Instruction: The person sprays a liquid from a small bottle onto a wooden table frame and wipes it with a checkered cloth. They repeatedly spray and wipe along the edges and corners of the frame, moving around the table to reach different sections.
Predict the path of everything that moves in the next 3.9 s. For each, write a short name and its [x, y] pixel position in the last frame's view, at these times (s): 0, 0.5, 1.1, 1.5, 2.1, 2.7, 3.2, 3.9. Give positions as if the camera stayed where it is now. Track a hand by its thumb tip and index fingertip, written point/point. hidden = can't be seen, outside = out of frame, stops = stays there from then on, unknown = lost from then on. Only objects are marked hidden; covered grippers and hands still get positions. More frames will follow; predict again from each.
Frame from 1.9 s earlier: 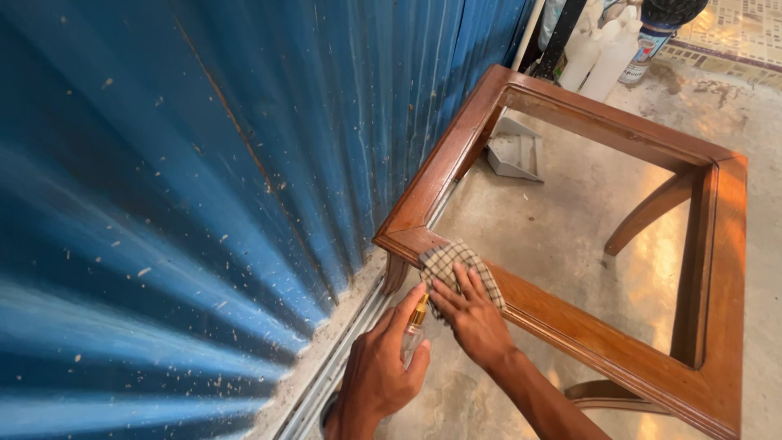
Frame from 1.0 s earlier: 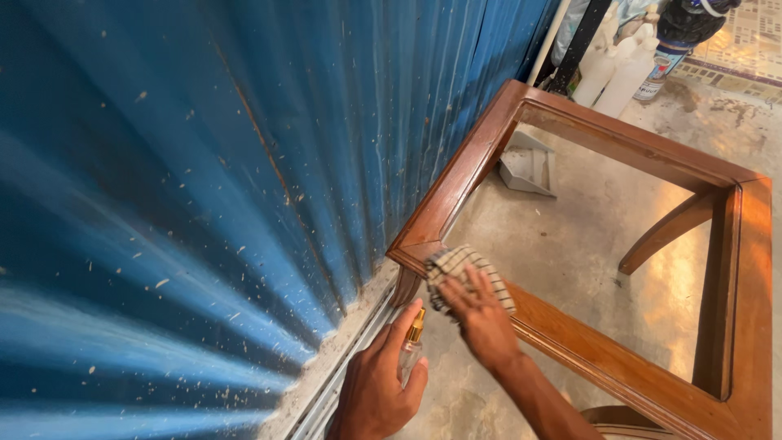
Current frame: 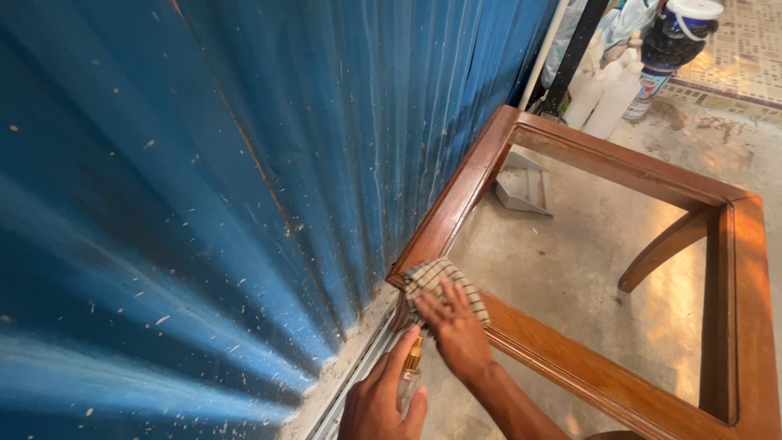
checkered cloth: [441, 288] [430, 282] [423, 288] [448, 304] [538, 343] [618, 385] [660, 413] [675, 417]
small clear spray bottle with gold nozzle: [408, 376] [411, 376] [422, 380] [440, 380] [492, 388] [510, 407] [532, 432] outside
left hand: [418, 393]/[412, 325] [421, 392]/[414, 325] [433, 397]/[427, 330] [451, 394]/[446, 329] [504, 401]/[506, 336] [519, 424]/[526, 351] outside/[554, 378] outside/[583, 403]
right hand: [453, 325]/[417, 299] [433, 317]/[407, 294] [416, 333]/[400, 305] [443, 349]/[428, 325] [543, 386]/[520, 341] [620, 427]/[601, 373] outside/[638, 398] outside/[645, 407]

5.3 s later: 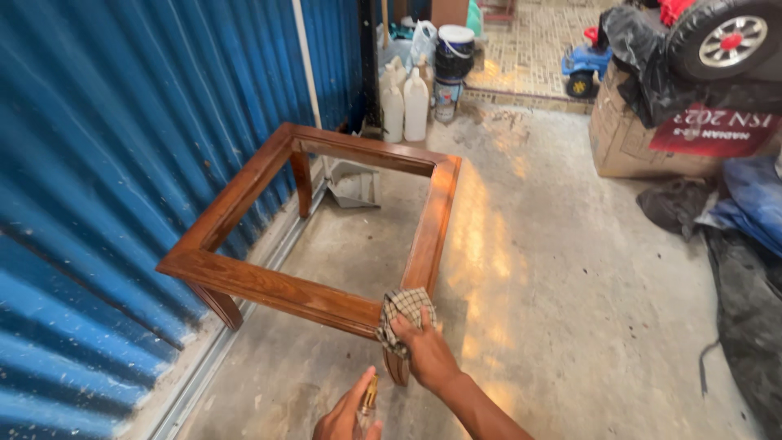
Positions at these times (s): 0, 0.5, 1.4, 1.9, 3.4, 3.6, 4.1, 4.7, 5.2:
checkered cloth: [408, 318] [402, 315] [408, 294] [412, 282] [391, 271] [387, 264] [389, 257] [385, 253] [387, 231]
small clear spray bottle with gold nozzle: [364, 416] [360, 430] [386, 388] [393, 385] [388, 352] [391, 341] [378, 325] stops
left hand: [377, 417]/[369, 366] [369, 427]/[363, 388] [391, 401]/[381, 351] [400, 388]/[382, 342] [397, 350]/[357, 325] [400, 338]/[360, 312] [386, 315]/[345, 298] [392, 314]/[353, 292] [382, 314]/[344, 295]
right hand: [421, 348]/[395, 320] [419, 348]/[392, 324] [426, 322]/[403, 298] [432, 304]/[407, 287] [418, 287]/[387, 283] [404, 282]/[377, 274] [410, 277]/[380, 266] [405, 266]/[378, 263] [408, 246]/[380, 240]

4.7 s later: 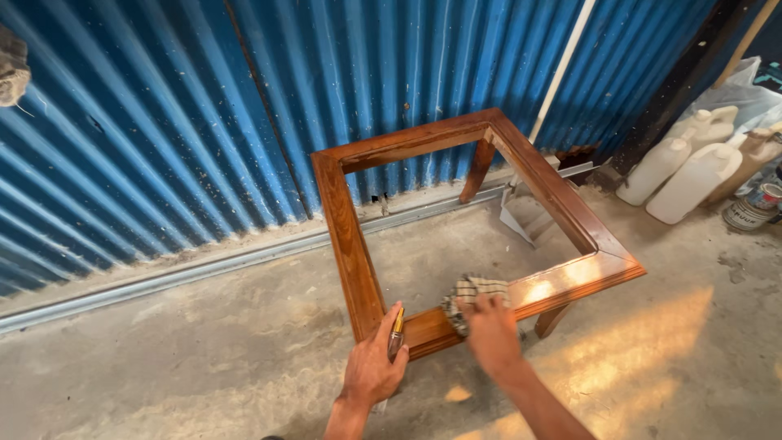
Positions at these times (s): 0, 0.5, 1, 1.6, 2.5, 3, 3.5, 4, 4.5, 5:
checkered cloth: [475, 299] [498, 286] [513, 292] [509, 291] [519, 291] [495, 288] [536, 276] [548, 278] [550, 286] [528, 293]
small clear spray bottle with gold nozzle: [395, 343] [396, 340] [394, 338] [413, 338] [485, 323] [434, 328] [449, 319] [458, 315] stops
left hand: [406, 347]/[396, 298] [402, 337]/[393, 293] [400, 337]/[388, 296] [423, 334]/[414, 292] [500, 316]/[493, 269] [458, 333]/[434, 284] [453, 323]/[446, 277] [470, 316]/[451, 272] stops
right hand: [479, 328]/[461, 300] [503, 317]/[484, 286] [514, 332]/[497, 297] [523, 303]/[504, 283] [530, 303]/[511, 285] [506, 328]/[488, 284] [533, 298]/[522, 275] [552, 307]/[535, 279] [556, 320]/[535, 287] [528, 322]/[510, 297]

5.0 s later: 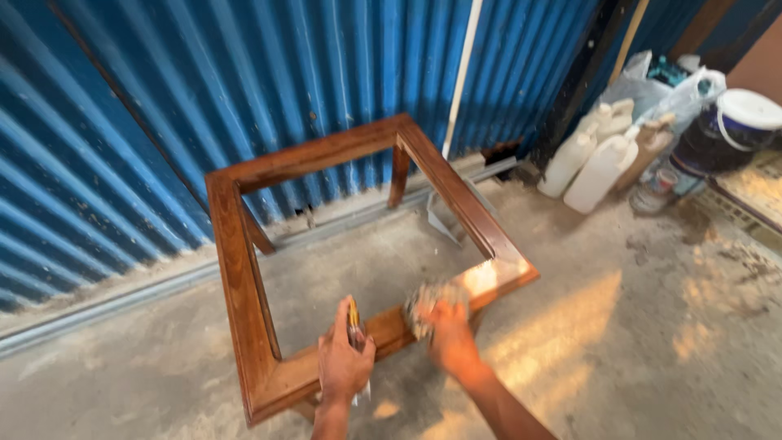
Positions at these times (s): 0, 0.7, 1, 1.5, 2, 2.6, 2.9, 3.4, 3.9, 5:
checkered cloth: [436, 307] [437, 302] [457, 287] [456, 291] [460, 292] [461, 293] [446, 313] [439, 312] [439, 308] [451, 296]
left hand: [369, 338]/[345, 295] [370, 337]/[354, 293] [370, 351]/[354, 311] [372, 343]/[353, 302] [367, 353]/[348, 310] [369, 350]/[348, 307] [368, 352]/[350, 309] [369, 354]/[355, 310] stops
right hand: [437, 337]/[418, 313] [446, 333]/[422, 309] [459, 314]/[445, 289] [465, 323]/[445, 298] [474, 326]/[459, 300] [465, 325]/[449, 295] [462, 342]/[438, 314] [454, 340]/[430, 317] [455, 338]/[430, 314] [459, 320]/[443, 299]

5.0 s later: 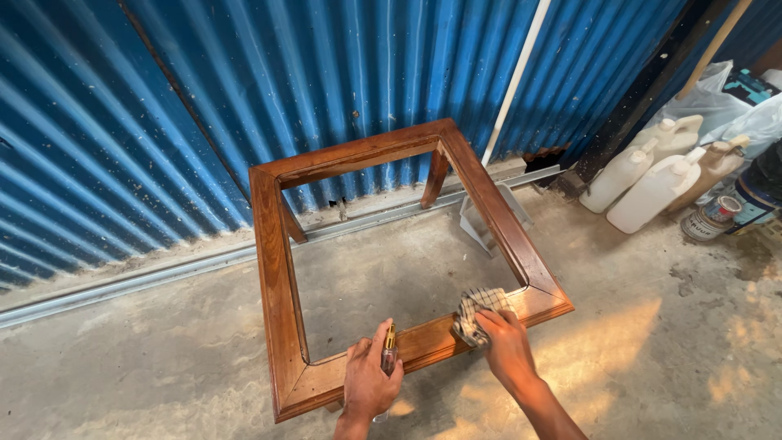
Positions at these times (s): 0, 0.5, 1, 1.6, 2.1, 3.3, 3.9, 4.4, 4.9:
checkered cloth: [483, 313] [488, 314] [500, 313] [515, 311] [520, 309] [519, 304] [519, 310] [526, 305] [526, 304]
small clear spray bottle with gold nozzle: [387, 362] [388, 362] [387, 362] [421, 349] [449, 345] stops
left hand: [397, 364]/[387, 320] [398, 364]/[387, 321] [398, 365]/[386, 321] [430, 352]/[419, 309] [461, 345]/[449, 302] stops
right hand: [489, 339]/[474, 316] [495, 345]/[478, 318] [499, 344]/[488, 320] [520, 342]/[507, 315] [523, 339]/[515, 316] [522, 337]/[509, 311] [522, 343]/[510, 315] [526, 332]/[515, 309] [526, 330]/[512, 307]

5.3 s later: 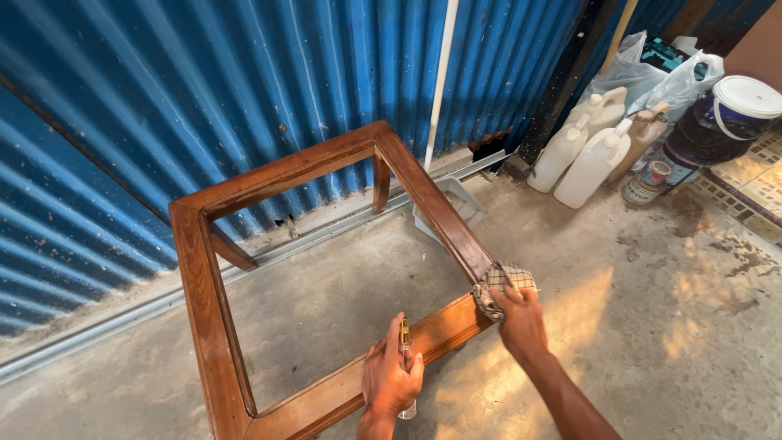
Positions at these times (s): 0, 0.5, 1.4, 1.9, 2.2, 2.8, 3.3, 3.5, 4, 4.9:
checkered cloth: [503, 288] [502, 289] [473, 316] [473, 310] [502, 303] [494, 302] [474, 317] [478, 303] [476, 313] [434, 322]
small clear spray bottle with gold nozzle: [406, 361] [405, 359] [405, 359] [407, 361] [406, 360] [406, 359] [407, 360] [405, 360] [406, 359] [363, 371]
left hand: [417, 356]/[398, 313] [417, 357]/[399, 312] [417, 357]/[399, 314] [418, 357]/[400, 313] [417, 357]/[399, 313] [415, 357]/[398, 313] [416, 357]/[399, 313] [416, 357]/[399, 313] [417, 357]/[398, 313] [380, 369]/[357, 321]
right hand: [505, 314]/[492, 291] [498, 313]/[491, 291] [486, 356]/[465, 325] [476, 340]/[461, 314] [505, 324]/[492, 304] [494, 324]/[483, 304] [478, 347]/[462, 323] [472, 324]/[466, 302] [483, 340]/[470, 316] [438, 354]/[424, 327]

